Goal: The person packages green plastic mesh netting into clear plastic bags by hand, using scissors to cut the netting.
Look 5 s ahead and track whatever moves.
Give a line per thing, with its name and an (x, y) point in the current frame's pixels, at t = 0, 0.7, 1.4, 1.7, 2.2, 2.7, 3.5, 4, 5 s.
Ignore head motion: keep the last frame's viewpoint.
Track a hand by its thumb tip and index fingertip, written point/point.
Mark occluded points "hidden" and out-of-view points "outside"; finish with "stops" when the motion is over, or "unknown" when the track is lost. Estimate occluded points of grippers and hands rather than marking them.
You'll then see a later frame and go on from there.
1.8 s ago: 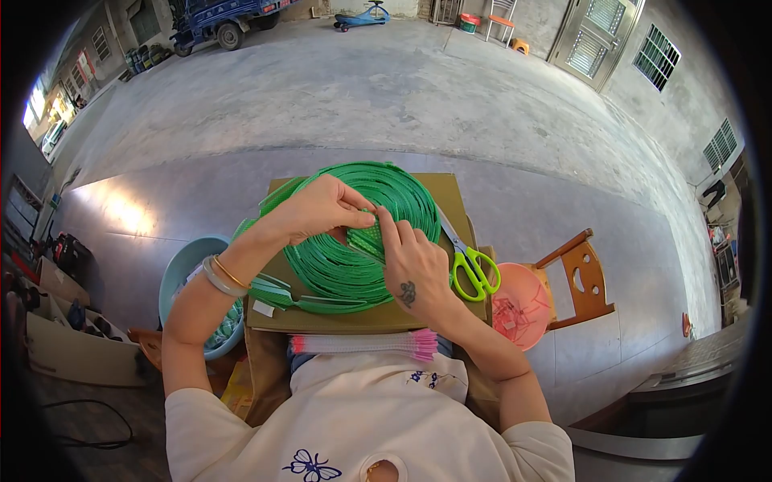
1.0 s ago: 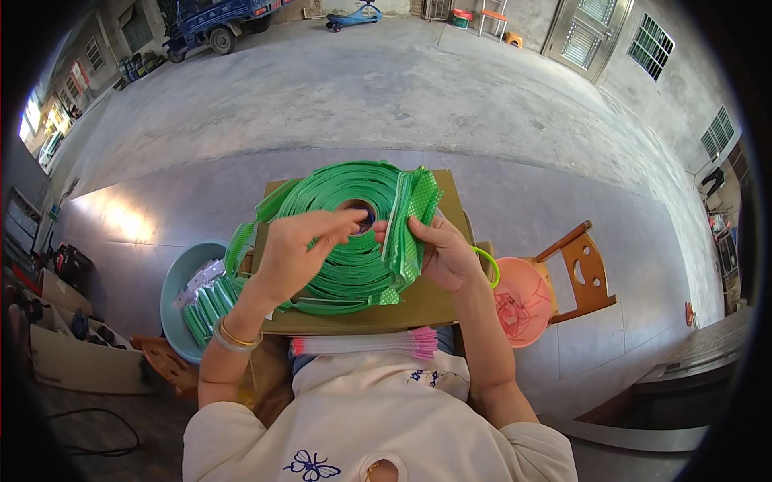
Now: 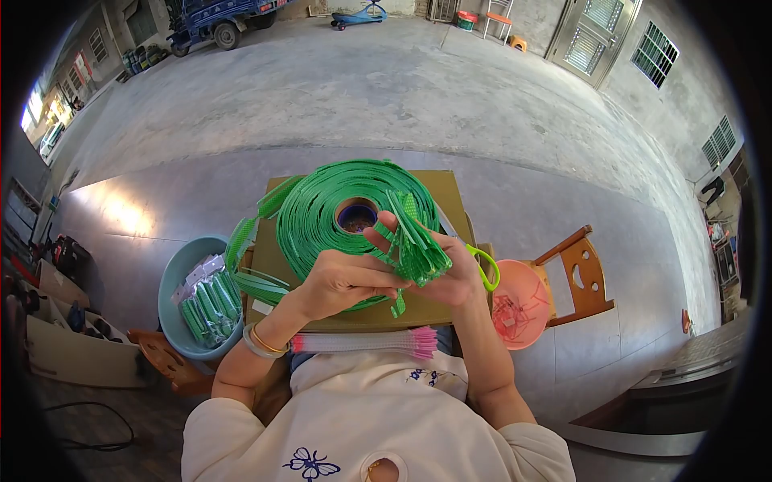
folded green mesh bundle: (413, 243) (426, 221) (438, 223) (383, 246) (376, 245) (436, 215) (431, 221) (403, 203) (380, 238)
clear plastic bag with white header: hidden hidden hidden hidden hidden hidden (350, 265) (357, 245) (350, 204)
left hand: (387, 290)/(404, 280) (387, 259)/(384, 257) (392, 265)/(394, 235) (354, 223)/(363, 188) (360, 229)/(365, 210) (372, 312)/(379, 301) (345, 245)/(343, 252) (352, 232)/(354, 196) (348, 228)/(348, 189)
right hand: (426, 217)/(386, 213) (432, 214)/(410, 204) (428, 225)/(407, 218) (386, 255)/(373, 261) (373, 256)/(367, 264) (428, 221)/(414, 239) (430, 229)/(410, 238) (400, 208)/(388, 218) (378, 245)/(368, 257)

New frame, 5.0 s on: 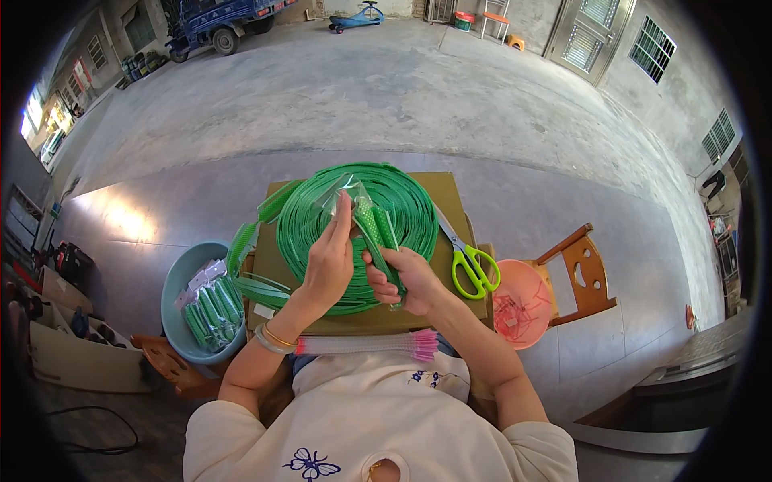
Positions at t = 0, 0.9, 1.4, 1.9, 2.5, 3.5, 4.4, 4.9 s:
folded green mesh bundle: (378, 241) (378, 239) (378, 244) (372, 230) (355, 231) (340, 219) (383, 249) (395, 229)
clear plastic bag with white header: (347, 207) (358, 208) (363, 220) (353, 204) (344, 217) (335, 214) (384, 244) (396, 224)
left hand: (346, 231)/(345, 193) (350, 245)/(366, 236) (360, 256)/(382, 250) (358, 254)/(378, 242) (360, 257)/(370, 236) (323, 237)/(309, 218) (372, 267)/(354, 223) (387, 295)/(396, 288)
right hand: (376, 248)/(366, 260) (369, 249)/(369, 262) (383, 259)/(370, 273) (387, 251)/(369, 269) (385, 263)/(379, 246) (356, 261)/(354, 228) (399, 190)/(391, 203) (396, 198)/(395, 197)

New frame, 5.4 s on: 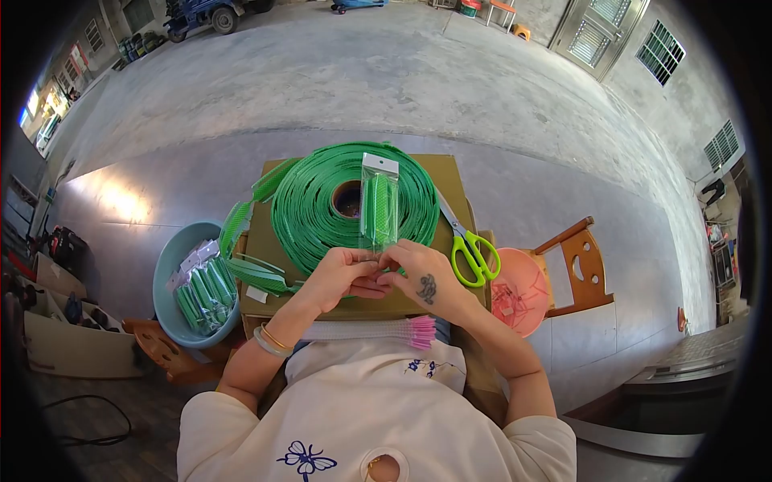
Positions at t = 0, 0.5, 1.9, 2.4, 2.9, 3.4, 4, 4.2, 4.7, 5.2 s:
folded green mesh bundle: (379, 211) (389, 214) (371, 218) (381, 220) (381, 234) (376, 239) (374, 244) stops
clear plastic bag with white header: (379, 207) (389, 210) (371, 216) (381, 219) (381, 233) (375, 236) (374, 239) stops
left hand: (376, 262)/(386, 264) (373, 259)/(383, 259) (326, 255)/(340, 237) (351, 258)/(362, 237) (370, 272)/(370, 264) (377, 290)/(377, 281) (361, 286)/(356, 288) stops
right hand: (387, 276)/(390, 264) (412, 275)/(412, 268) (514, 296)/(514, 292) (561, 252)/(560, 250) (402, 275)/(399, 254) (397, 286)/(396, 281) (391, 287)/(394, 292) (392, 287)/(395, 294) (392, 286)/(399, 286) (403, 272)/(400, 267)

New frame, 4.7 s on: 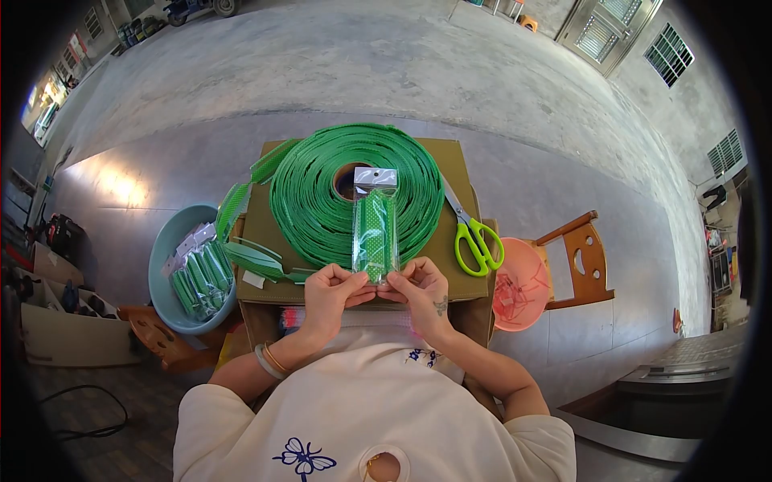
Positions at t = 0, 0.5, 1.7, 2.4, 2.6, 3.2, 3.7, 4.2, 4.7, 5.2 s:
folded green mesh bundle: (375, 233) (373, 231) (166, 212) hidden hidden hidden hidden hidden hidden hidden
clear plastic bag with white header: (375, 227) (373, 225) (162, 207) hidden hidden hidden hidden hidden hidden hidden
scissors with lime green handles: (470, 230) (470, 230) (470, 230) (464, 227) (465, 226) (465, 226) (464, 226) (465, 228) (470, 231) (465, 215)
long green mesh strip: (230, 214) (230, 214) (230, 214) (234, 219) (237, 222) (247, 243) (236, 212) (252, 258) (305, 275) (358, 273)
left hand: (361, 273)/(356, 280) (362, 273)/(356, 278) (178, 238)/(185, 235) (329, 298)/(325, 278) (318, 294)/(312, 286) (245, 275)/(235, 245) (267, 240)/(272, 191) (324, 305)/(341, 259) (419, 287)/(411, 273) (385, 258)/(387, 255)
right hand: (395, 273)/(402, 273) (407, 259)/(403, 253) (445, 231)/(450, 228) (483, 227)/(486, 222) (470, 237)/(478, 230) (468, 245)/(483, 232) (468, 245)/(482, 233) (468, 244)/(482, 234) (479, 246)/(489, 235) (449, 219)/(446, 229)

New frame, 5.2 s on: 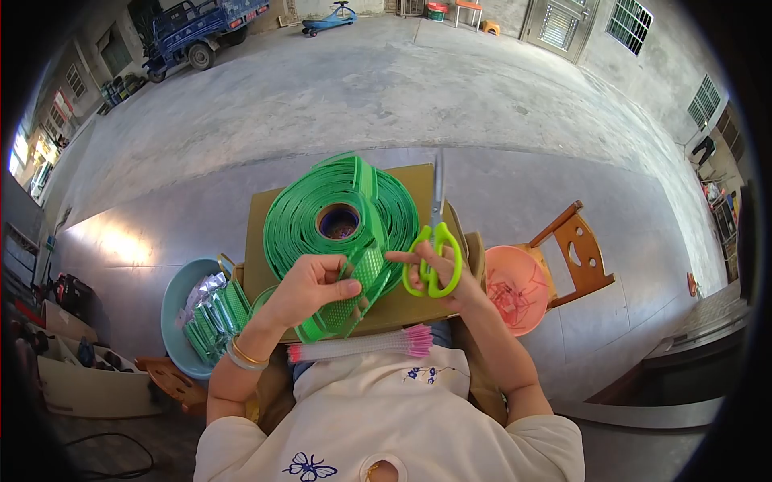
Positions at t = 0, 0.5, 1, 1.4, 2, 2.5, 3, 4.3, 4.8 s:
scissors with lime green handles: (435, 235) (383, 232) (387, 287) (373, 280) (370, 280) (372, 280) (431, 215) (434, 252) (434, 252)
long green mesh strip: (344, 304) (344, 306) (290, 295) (289, 299) (290, 299) (290, 300) (292, 298) (392, 236) (348, 253)
left hand: (360, 287)/(363, 284) (337, 238)/(352, 245) (294, 205)/(299, 209) (311, 226)/(315, 226) (311, 229)/(316, 228) (311, 229)/(315, 230) (314, 231)/(315, 235) (382, 243)/(385, 227) (370, 200)/(378, 186)
right hand: (419, 242)/(419, 251) (350, 271)/(371, 258) (403, 300)/(395, 318) (386, 300)/(385, 314) (386, 301)/(384, 312) (379, 299)/(395, 312) (424, 241)/(434, 242) (427, 149)/(421, 159) (375, 199)/(348, 197)

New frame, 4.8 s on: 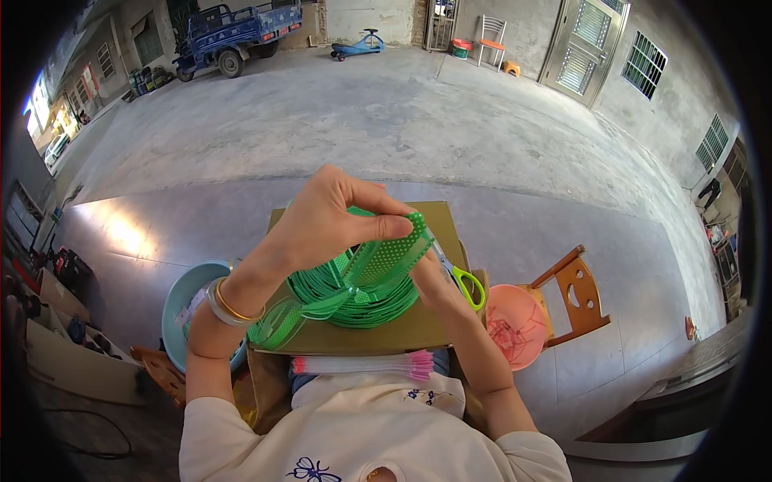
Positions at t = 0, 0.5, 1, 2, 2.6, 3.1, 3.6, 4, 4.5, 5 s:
long green mesh strip: (368, 275) (381, 256) (421, 236) (405, 236) (395, 229) (420, 240) (424, 258) (406, 241) (438, 233) (437, 243)
left hand: (403, 229)/(411, 217) (413, 200)/(410, 193) (336, 290)/(341, 287) (379, 280)/(389, 260) (400, 199)/(403, 182) (319, 303)/(327, 297) (452, 254)/(462, 237) (433, 172)/(433, 177) (373, 317)/(385, 298) (313, 331)/(316, 317)
right hand: (402, 228)/(376, 224) (378, 229)/(352, 222) (504, 180)/(487, 170) (444, 183)/(416, 173) (416, 189)/(396, 192) (506, 189)/(498, 183) (448, 196)/(407, 193) (457, 199)/(384, 206) (478, 182)/(474, 178) (478, 191)/(474, 187)

